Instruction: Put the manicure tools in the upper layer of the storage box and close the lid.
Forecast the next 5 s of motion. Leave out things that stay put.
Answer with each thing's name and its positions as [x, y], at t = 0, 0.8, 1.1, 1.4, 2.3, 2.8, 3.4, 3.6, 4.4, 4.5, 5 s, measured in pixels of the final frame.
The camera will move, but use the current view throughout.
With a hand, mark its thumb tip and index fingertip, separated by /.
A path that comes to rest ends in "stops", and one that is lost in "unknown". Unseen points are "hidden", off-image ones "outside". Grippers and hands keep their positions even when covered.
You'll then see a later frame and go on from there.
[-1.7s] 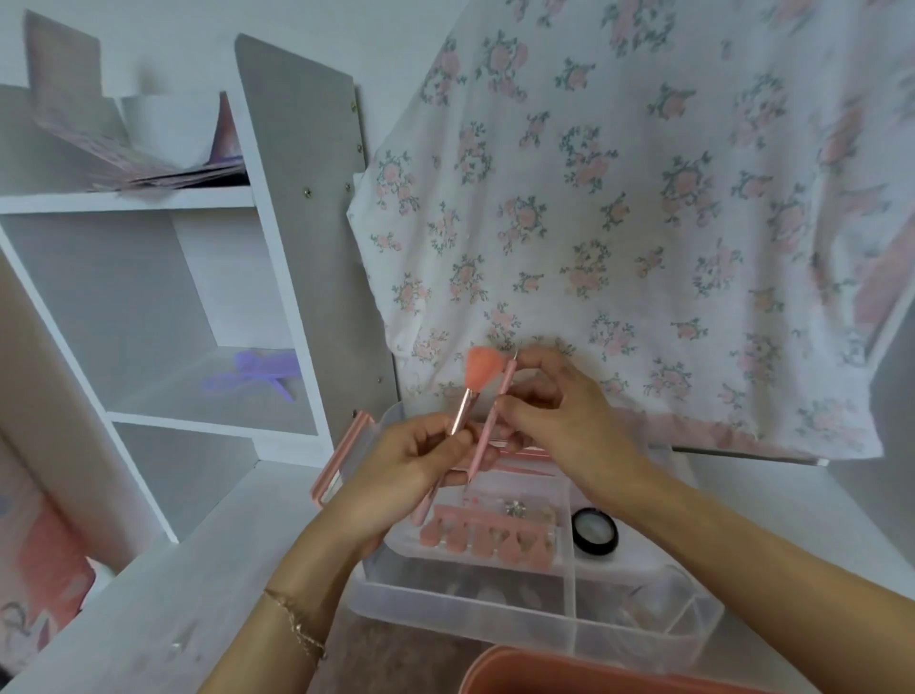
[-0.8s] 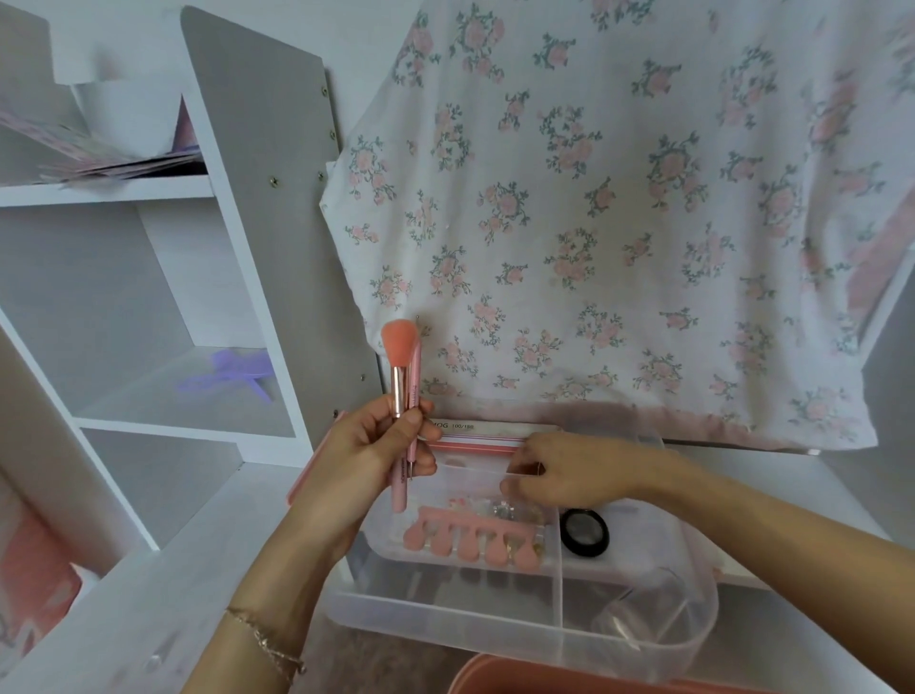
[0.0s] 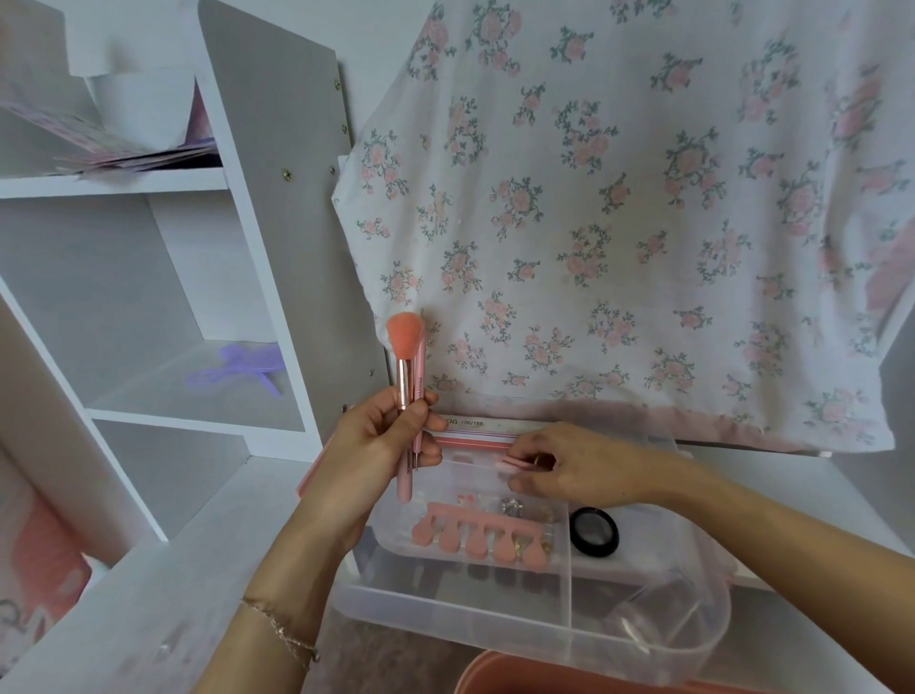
pink fluffy nail dust brush: [405, 396] [414, 400] [402, 388] [389, 408] [230, 605] [343, 682] [343, 691] [343, 689] [302, 657] [292, 660] [231, 650]
pink metal-tipped dotting tool: [419, 392] [429, 394] [418, 380] [417, 393] [249, 560] [376, 635] [393, 684] outside outside [352, 688] [296, 665]
pink nail brush with dark tip: [518, 464] [538, 412] [556, 400] [512, 387] [294, 621] outside outside outside outside outside [284, 675]
thin pink manicure stick: hidden [550, 413] [564, 391] [538, 387] [393, 640] [418, 545] [441, 518] [416, 546] [419, 563] [385, 595] [326, 632]
left hand: [421, 401]/[440, 395] [432, 405]/[451, 399] [421, 394]/[446, 389] [417, 413]/[444, 409] [268, 572]/[325, 556] [377, 650]/outside [375, 692]/[435, 655] [380, 687]/[434, 651] [336, 636]/[374, 597] [327, 639]/[367, 590] [266, 611]/[301, 580]
right hand: [501, 476]/[538, 482] [530, 405]/[512, 403] [534, 355]/[513, 357] [504, 324]/[480, 331] [347, 667]/[367, 693] [368, 561]/[369, 591] [405, 540]/[391, 533] [375, 569]/[378, 579] [445, 556]/[455, 567] [419, 599]/[431, 615] [387, 675]/outside

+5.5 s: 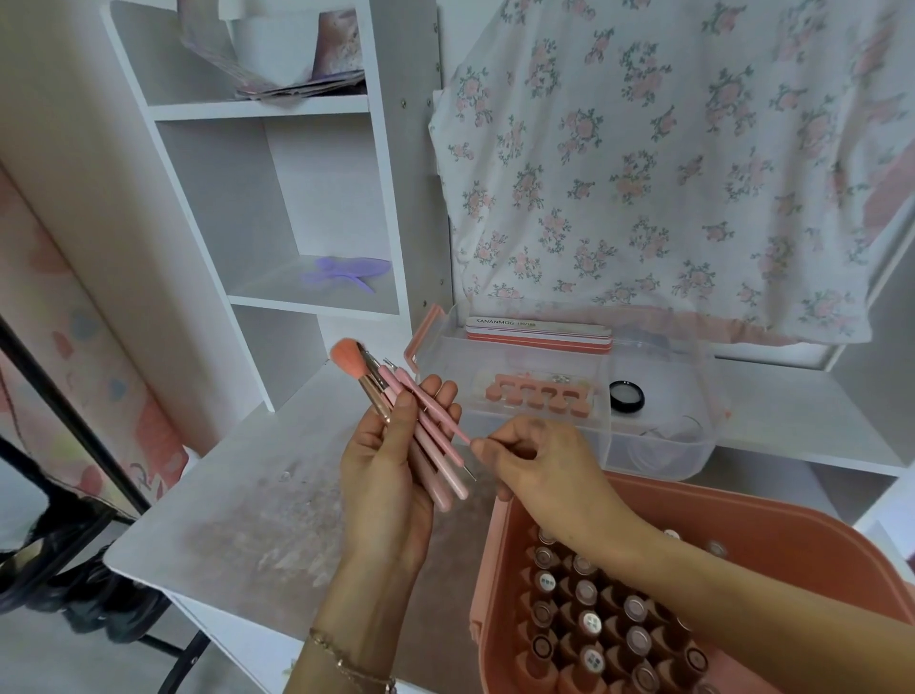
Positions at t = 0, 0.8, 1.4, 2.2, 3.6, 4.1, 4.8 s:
pink fluffy nail dust brush: [385, 411] [423, 413] [493, 307] [537, 346] [530, 372] [535, 357] [536, 355]
pink metal-tipped dotting tool: [427, 426] [450, 443] [489, 319] hidden hidden hidden hidden
pink nail brush with dark tip: [419, 432] [440, 443] [489, 314] hidden hidden hidden hidden
thin pink manicure stick: [433, 406] [458, 429] [494, 325] hidden hidden hidden hidden
left hand: [404, 394]/[421, 372] [452, 413]/[465, 396] [513, 325]/[524, 321] [529, 357]/[552, 359] [530, 350]/[539, 350] [532, 349]/[538, 348] [548, 337]/[552, 340]
right hand: [470, 433]/[483, 468] [488, 381]/[476, 382] [620, 331]/[605, 330] [647, 323]/[628, 297] [648, 324]/[631, 311] stops

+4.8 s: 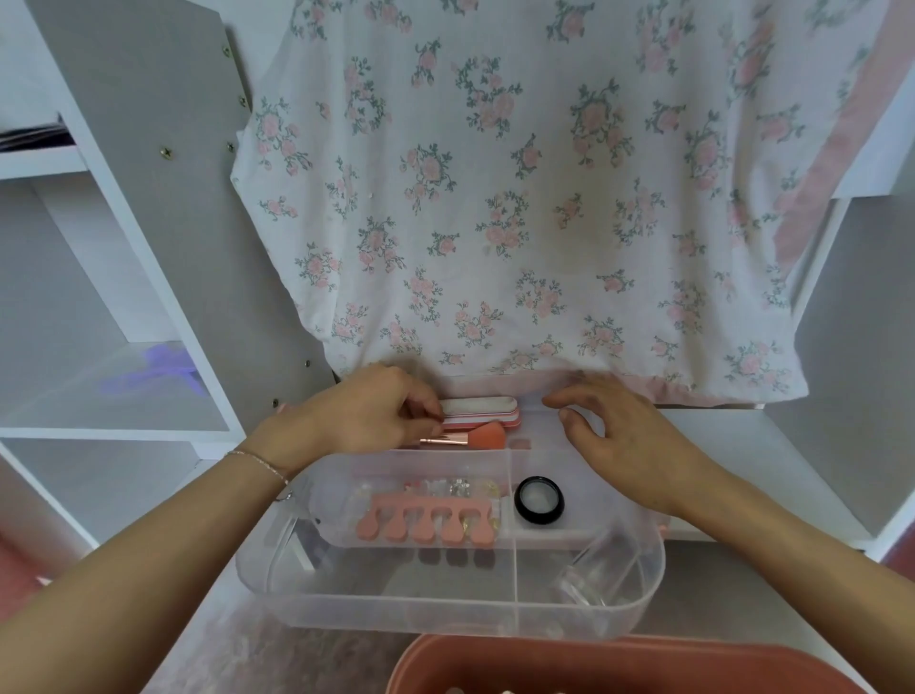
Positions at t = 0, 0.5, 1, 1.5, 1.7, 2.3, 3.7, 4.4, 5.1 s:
pink toe separator: [426, 518] [426, 518] [426, 518] [426, 518] [426, 518] [404, 551] [451, 610] [441, 595] outside
small clear bottle: [598, 569] [598, 569] [598, 569] [598, 569] hidden hidden [586, 581] [593, 523] outside
left hand: [441, 423]/[449, 424] [437, 437]/[450, 443] [341, 420]/[360, 414] [258, 463]/[283, 410] [250, 474]/[269, 426] [243, 472]/[261, 434] [478, 617]/[478, 592] [462, 602]/[473, 592] [217, 521]/[219, 492]
right hand: [560, 398]/[537, 385] [559, 399]/[537, 385] [526, 413]/[507, 390] [471, 426]/[485, 445] [442, 462]/[434, 439] [399, 556]/[384, 521] [562, 579]/[529, 566] [550, 496]/[567, 457] [622, 456]/[614, 457]

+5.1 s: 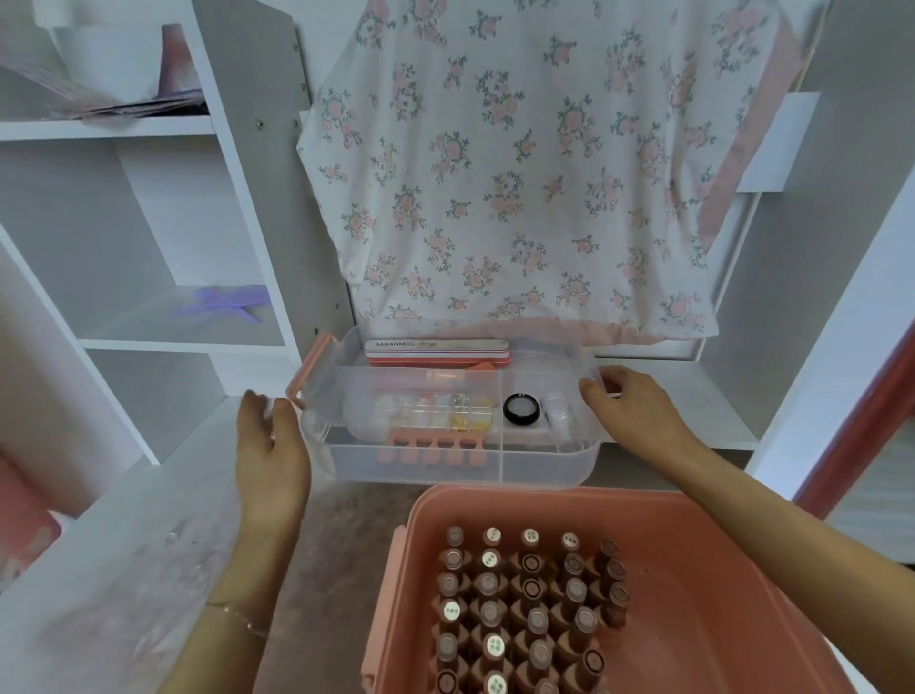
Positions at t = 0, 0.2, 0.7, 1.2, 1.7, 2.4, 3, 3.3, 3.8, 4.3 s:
clear plastic compartment tray: [455, 405] [453, 409] [506, 477] [612, 647] [610, 655] [606, 657] [470, 593] [426, 583] stops
left hand: [281, 406]/[274, 393] [293, 398]/[324, 397] [292, 467]/[328, 476] [344, 607]/[389, 621] [342, 639]/[374, 594] [336, 632]/[364, 634] [232, 596]/[257, 585] [188, 584]/[218, 556] [193, 601]/[226, 553] [159, 684]/[202, 604]
right hand: [580, 375]/[575, 380] [588, 379]/[592, 410] [675, 424]/[676, 443] [832, 574]/[798, 573] [839, 601]/[791, 603] [833, 599]/[828, 639] [676, 542]/[651, 579] [627, 530]/[665, 596] [627, 538]/[646, 606] [671, 588]/[636, 595]

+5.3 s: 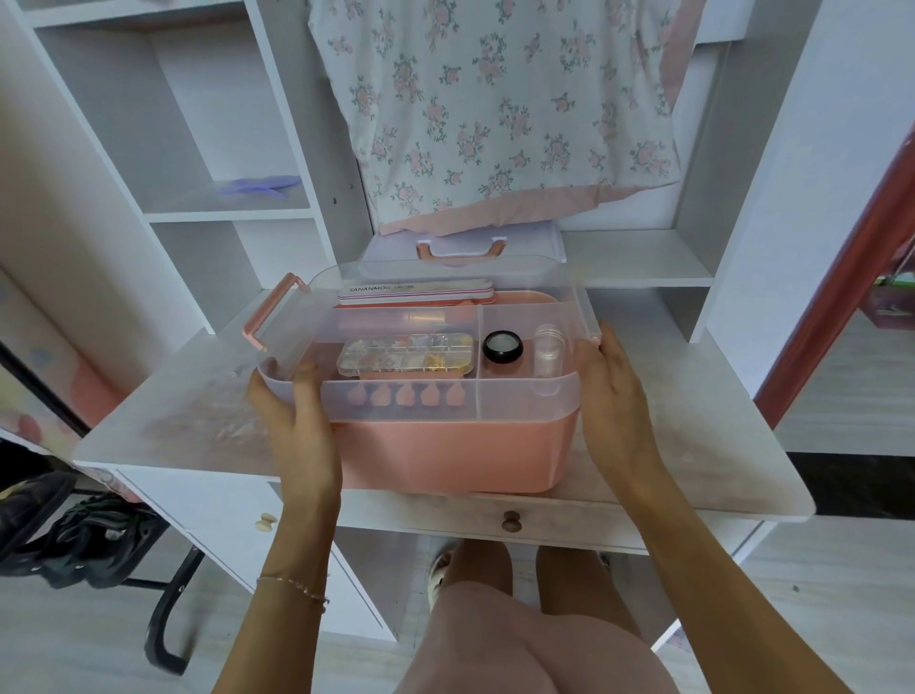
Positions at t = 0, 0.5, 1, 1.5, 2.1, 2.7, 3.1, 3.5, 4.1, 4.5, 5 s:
clear plastic compartment tray: [429, 343] [465, 341] [503, 333] [491, 338] [493, 341] [501, 417] stops
white box lid with pink handle: [462, 249] [462, 249] [462, 249] [462, 249] [462, 249] [462, 249] [460, 254] [462, 254] [477, 231] [471, 240] [455, 268]
left hand: [306, 362]/[272, 345] [307, 395]/[312, 366] [330, 414]/[354, 395] [285, 399]/[280, 365] [218, 352]/[236, 329] [411, 253]/[415, 251] [406, 261]/[416, 255] [411, 264]/[422, 256] [403, 255]/[411, 251] [358, 204]/[360, 204] [345, 247]/[347, 223]
right hand: [580, 329]/[587, 309] [481, 344]/[472, 334] [307, 382]/[324, 390] [311, 386]/[316, 384] [313, 376]/[327, 371] [454, 237]/[447, 234] [448, 263]/[454, 243] [450, 235]/[455, 247] [468, 167]/[449, 176] [448, 165]/[434, 176] [446, 196]/[428, 210]

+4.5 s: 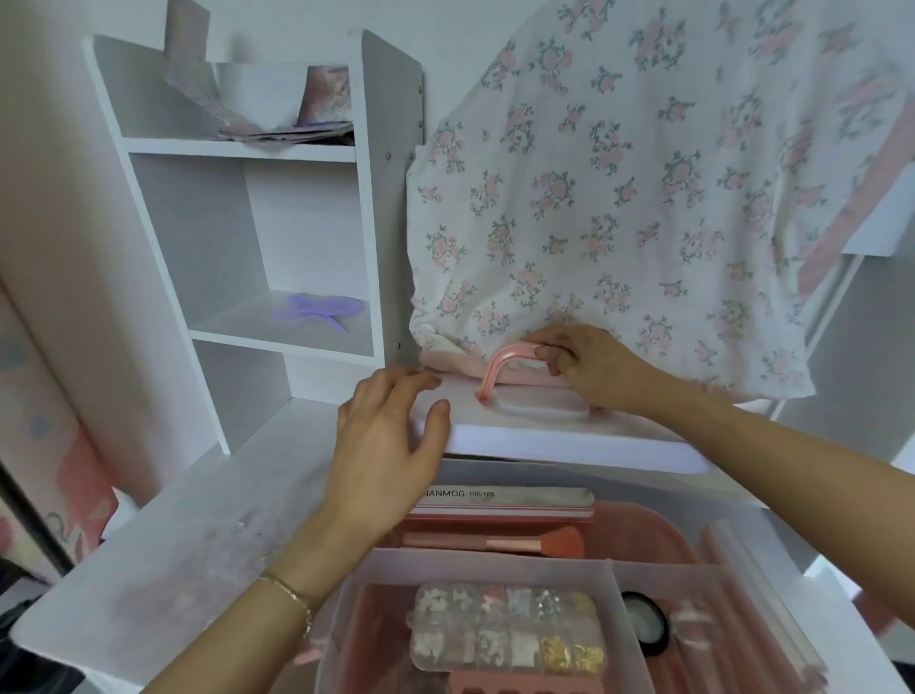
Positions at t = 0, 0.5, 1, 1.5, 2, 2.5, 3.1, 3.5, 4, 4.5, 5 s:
white box lid with pink handle: [550, 418] [549, 486] [566, 574] [561, 584] [566, 607] [584, 629] [522, 687] [560, 628] [550, 629] [559, 592] [554, 620]
left hand: [446, 401]/[440, 383] [425, 462]/[428, 421] [371, 558]/[387, 509] [350, 568]/[369, 527] [344, 563]/[368, 543] [305, 567]/[368, 558] [264, 572]/[348, 528] [263, 631]/[336, 528] [365, 570]/[367, 504] [782, 666]/[728, 559] outside/[687, 625]
right hand: [541, 339]/[519, 343] [549, 398]/[520, 401] [570, 474]/[538, 479] [558, 488]/[522, 491] [513, 688]/[461, 576] outside/[290, 580] outside/[304, 557] [345, 651]/[350, 527] [452, 590]/[433, 506] [836, 570]/[778, 534] [759, 587]/[714, 547]

